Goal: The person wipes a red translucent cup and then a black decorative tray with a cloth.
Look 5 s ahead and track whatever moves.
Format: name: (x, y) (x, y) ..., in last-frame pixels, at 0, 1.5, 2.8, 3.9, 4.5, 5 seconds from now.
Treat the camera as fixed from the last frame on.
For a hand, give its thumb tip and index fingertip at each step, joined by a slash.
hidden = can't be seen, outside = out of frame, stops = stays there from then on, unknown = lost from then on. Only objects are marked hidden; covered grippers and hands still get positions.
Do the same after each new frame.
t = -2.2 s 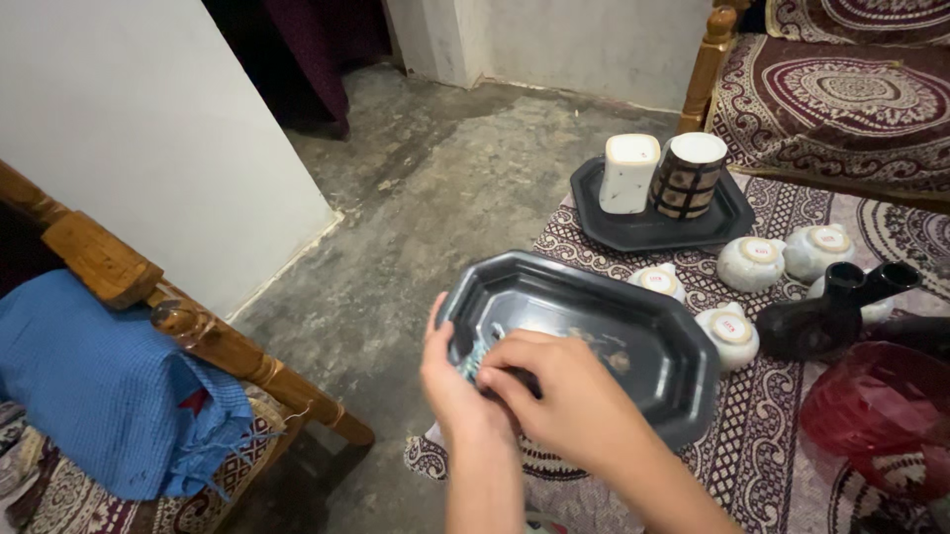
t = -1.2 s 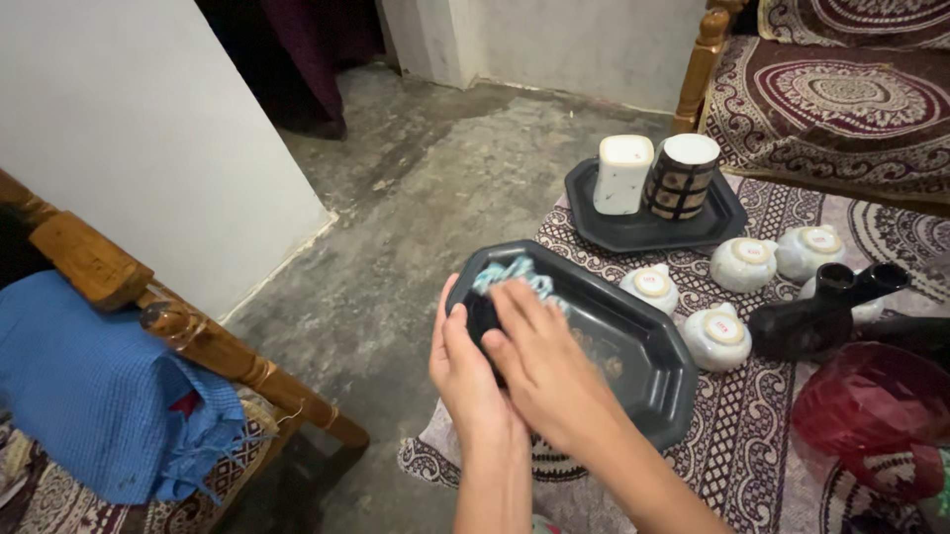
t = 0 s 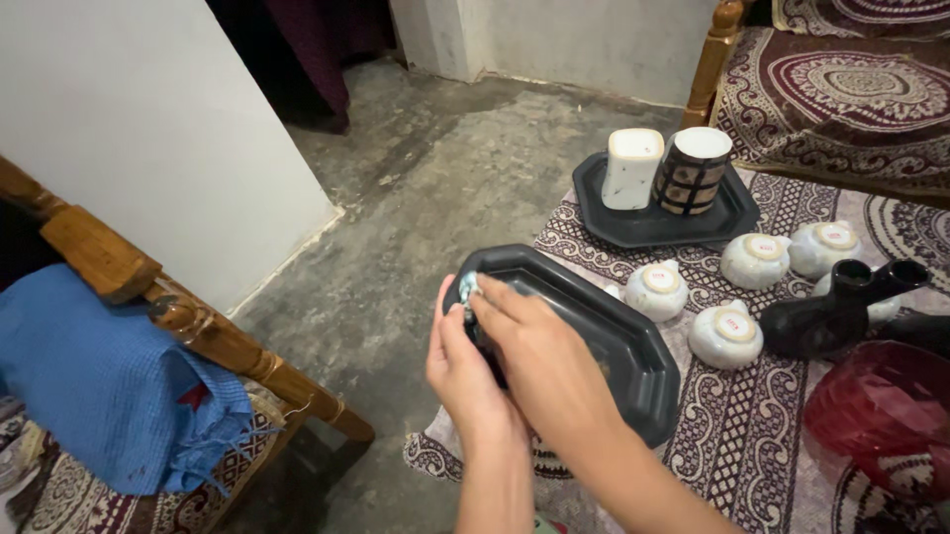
black octagonal tray with gold motif: (561, 346) (543, 332) (570, 402) (566, 409) stops
small teal and white cloth: (471, 289) (495, 337) (530, 358) (574, 409) (564, 386) (548, 350)
left hand: (452, 308)/(455, 273) (438, 305)/(436, 269) (518, 372)/(508, 338) (547, 422)/(534, 347) (556, 430)/(533, 349) (554, 434)/(535, 348)
right hand: (502, 347)/(479, 298) (516, 367)/(506, 335) (545, 380)/(529, 353) (572, 411)/(569, 397) (565, 394)/(571, 370) (559, 365)/(554, 348)

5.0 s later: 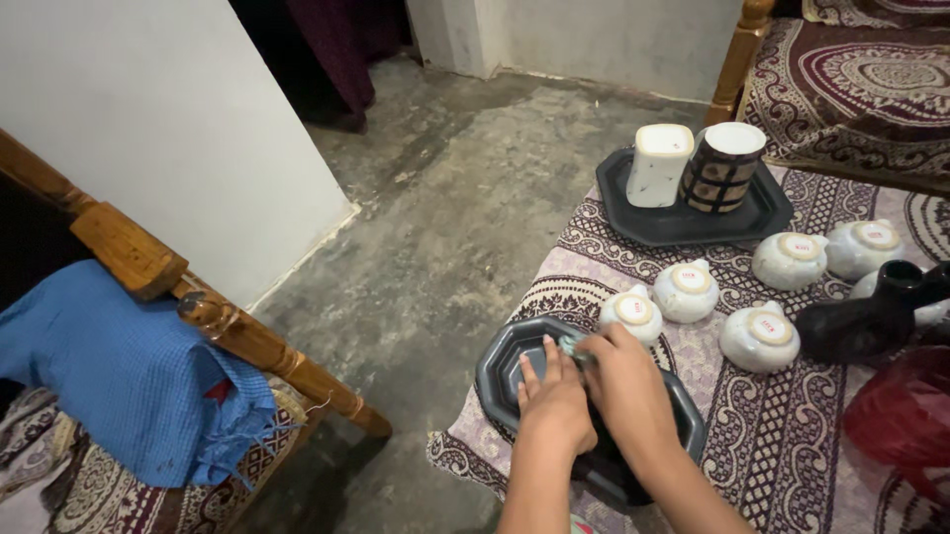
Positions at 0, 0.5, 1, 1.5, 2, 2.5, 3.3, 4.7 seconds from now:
small teal and white cloth: (574, 350) (602, 440) (601, 417) (620, 423) (601, 382) (589, 388) hidden (526, 338)
left hand: (580, 435)/(559, 347) (574, 433)/(562, 347) (579, 412)/(570, 357) (601, 389)/(609, 371) (584, 402)/(602, 380) (564, 387)/(576, 374) (558, 369)/(562, 369) (510, 340)/(513, 332)
right hand: (586, 365)/(581, 348) (617, 438)/(613, 415) (612, 417)/(600, 378) (634, 442)/(617, 384) (644, 443)/(612, 376) (645, 448)/(612, 376) stops

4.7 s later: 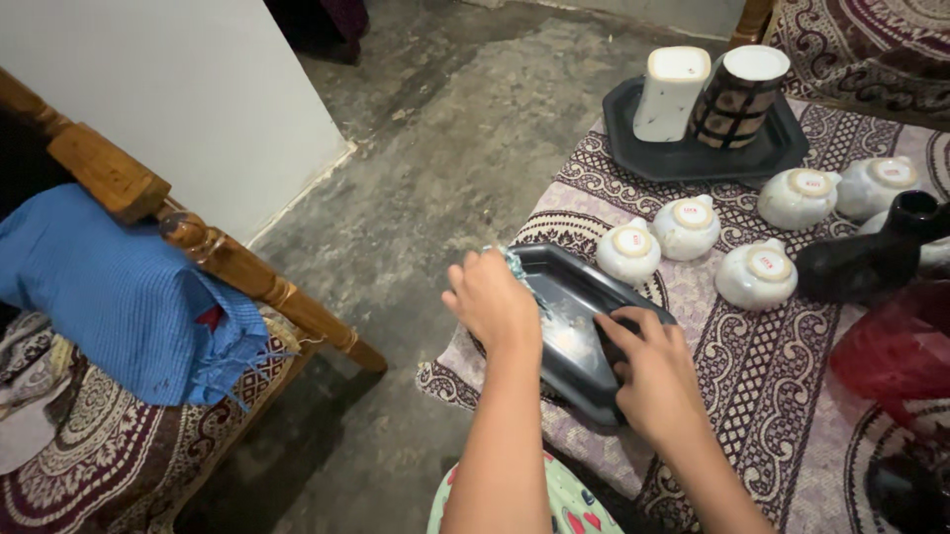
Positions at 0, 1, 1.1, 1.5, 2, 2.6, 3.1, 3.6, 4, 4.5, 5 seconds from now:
small teal and white cloth: (515, 270) (547, 264) (572, 273) (639, 333) (612, 387) (540, 348) (635, 322) (515, 258) (543, 319) (664, 378) (620, 302)
left hand: (500, 272)/(503, 264) (537, 266)/(544, 265) (558, 274)/(569, 263) (607, 341)/(647, 327) (591, 393)/(615, 382) (519, 309)/(517, 306) (624, 327)/(631, 315) (506, 269)/(512, 266) (514, 298)/(512, 294) (651, 396)/(658, 374) (610, 299)/(611, 286)
right hand: (627, 374)/(600, 317) (623, 371)/(599, 317) (623, 368)/(606, 309) (674, 325)/(669, 285) (668, 327)/(666, 303) (670, 324)/(665, 300) (669, 324)/(666, 301) (680, 330)/(681, 310) (694, 327)/(698, 307) (693, 329)/(695, 308) (690, 331)/(690, 313)

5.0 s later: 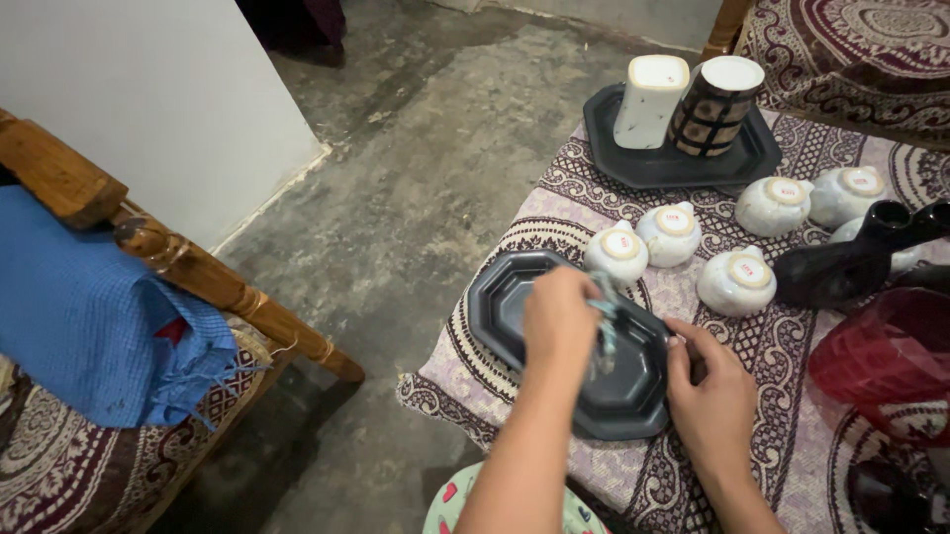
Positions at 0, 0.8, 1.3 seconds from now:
small teal and white cloth: (604, 311) (583, 388) (664, 355)
left hand: (594, 308)/(595, 295) (563, 360)/(563, 355) (650, 346)/(654, 339)

